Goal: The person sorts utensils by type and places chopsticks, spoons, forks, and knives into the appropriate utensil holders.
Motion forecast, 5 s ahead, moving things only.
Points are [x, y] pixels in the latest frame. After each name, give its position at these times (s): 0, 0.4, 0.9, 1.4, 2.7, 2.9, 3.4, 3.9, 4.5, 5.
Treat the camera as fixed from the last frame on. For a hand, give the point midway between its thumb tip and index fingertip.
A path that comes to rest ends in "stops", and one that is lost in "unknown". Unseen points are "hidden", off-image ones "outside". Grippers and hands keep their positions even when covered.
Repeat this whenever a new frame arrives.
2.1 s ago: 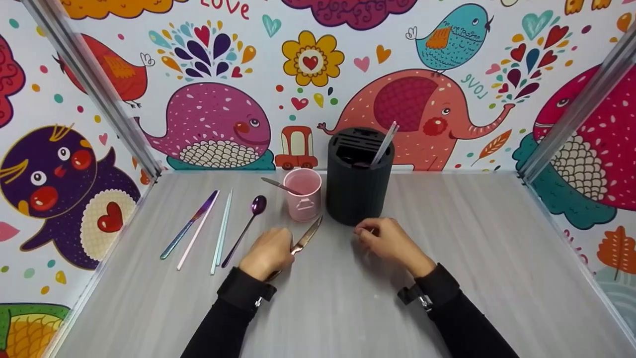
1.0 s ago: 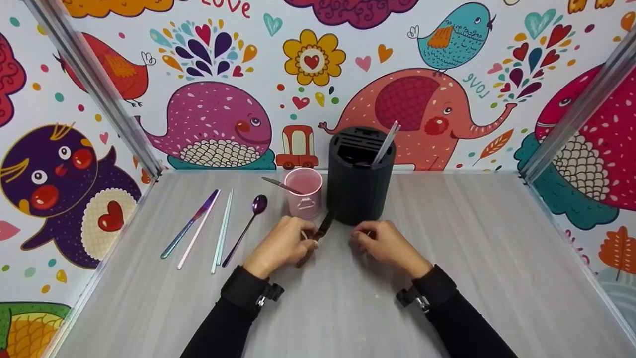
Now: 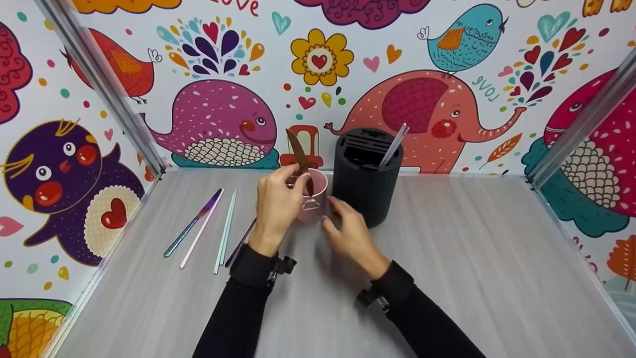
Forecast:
gold table knife: [302, 163] [310, 169] [316, 180] [324, 184] [324, 190] stops
purple spoon: [244, 237] [244, 237] [244, 237] [244, 237] [244, 237] [244, 237] [244, 237] [256, 228] [262, 227] [298, 231]
left hand: [308, 175] [312, 181] [316, 192] [317, 200] [297, 211] [278, 208] [253, 223] [257, 227] [260, 230] [301, 229]
right hand: [326, 211] [324, 214] [324, 215] [325, 219] [377, 207] [384, 204] [391, 201] stops

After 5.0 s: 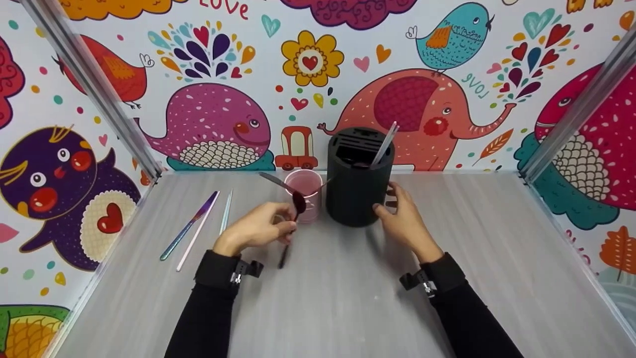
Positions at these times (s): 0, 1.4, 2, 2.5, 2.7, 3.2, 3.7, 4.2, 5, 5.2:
purple spoon: [291, 231] [341, 151] [335, 154] [342, 156] [368, 156] stops
light blue chopstick: [226, 219] [226, 219] [226, 219] [226, 219] [226, 219] [226, 219] [226, 219] [226, 219] [242, 220] [252, 222]
left hand: [295, 229] [343, 154] [339, 160] [337, 164] [337, 172] [342, 206] [268, 208] [224, 226] [229, 225] [239, 227]

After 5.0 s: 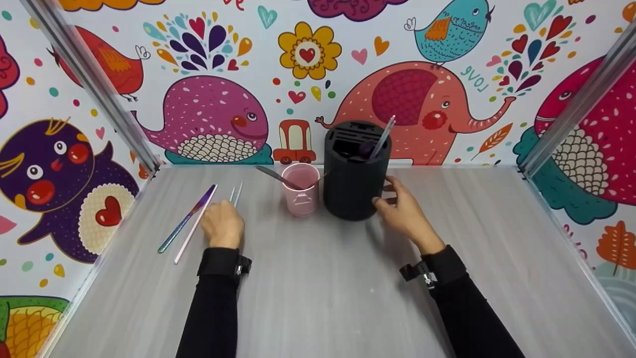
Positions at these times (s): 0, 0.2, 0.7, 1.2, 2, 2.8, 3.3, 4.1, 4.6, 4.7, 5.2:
light blue chopstick: [234, 212] [245, 215] [262, 193] [258, 167] [355, 127] [376, 128] [372, 129] [366, 131] stops
mint green chopstick: [232, 196] [232, 196] [232, 196] [232, 196] [232, 196] [232, 196] [232, 196] [232, 196] [232, 196] [232, 196] [222, 226]
left hand: [227, 219] [236, 221] [257, 204] [258, 175] [361, 141] [383, 148] [383, 143] [350, 193] [289, 204] [275, 207] [226, 224]

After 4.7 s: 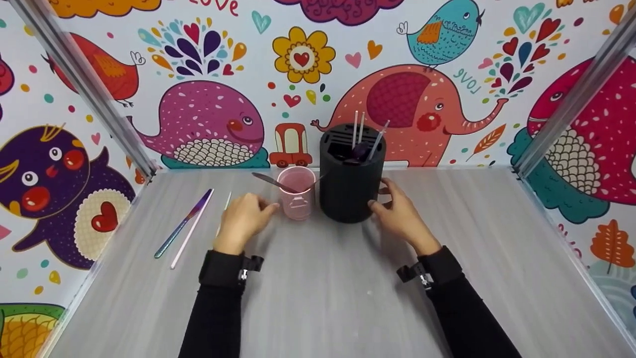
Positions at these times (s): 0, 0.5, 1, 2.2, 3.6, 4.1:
mint green chopstick: [221, 224] [217, 228] [233, 223] [257, 178] [359, 138] [357, 137]
left hand: [271, 211] [222, 228] [232, 228] [257, 181] [361, 140] [362, 139]

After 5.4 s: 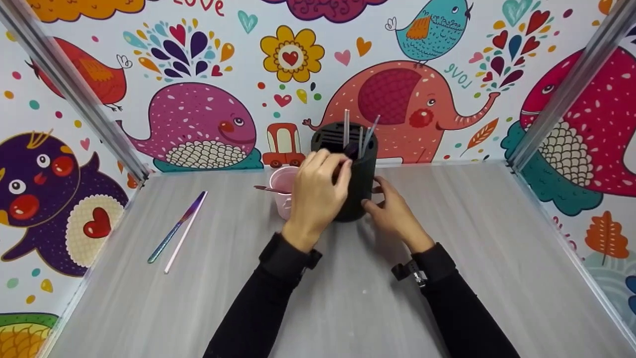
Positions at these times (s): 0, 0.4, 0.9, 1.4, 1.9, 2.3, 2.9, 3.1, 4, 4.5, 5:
pink chopstick: [185, 235] [185, 235] [185, 235] [185, 235] [191, 229] [199, 234] [233, 220] [250, 207] [230, 150] [297, 123] [342, 132]
left hand: [348, 166] [300, 186] [237, 186] [190, 219] [191, 244] [198, 244] [236, 222] [250, 213] [244, 162] [316, 138] [349, 142]

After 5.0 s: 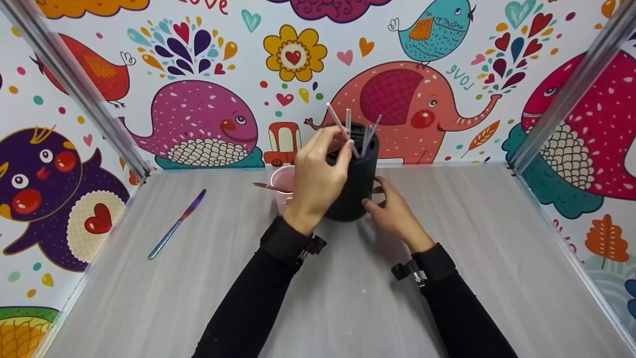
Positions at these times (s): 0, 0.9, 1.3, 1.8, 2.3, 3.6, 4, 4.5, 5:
pink chopstick: [344, 131] [353, 138] [352, 148] stops
iridescent table knife: [178, 224] [178, 224] [178, 224] [178, 224] [178, 224] [178, 224] [179, 224] [189, 228] [201, 226]
left hand: [350, 141] [355, 149] [352, 152] [348, 156] [320, 176] [204, 210] [187, 230] [187, 232] [202, 233]

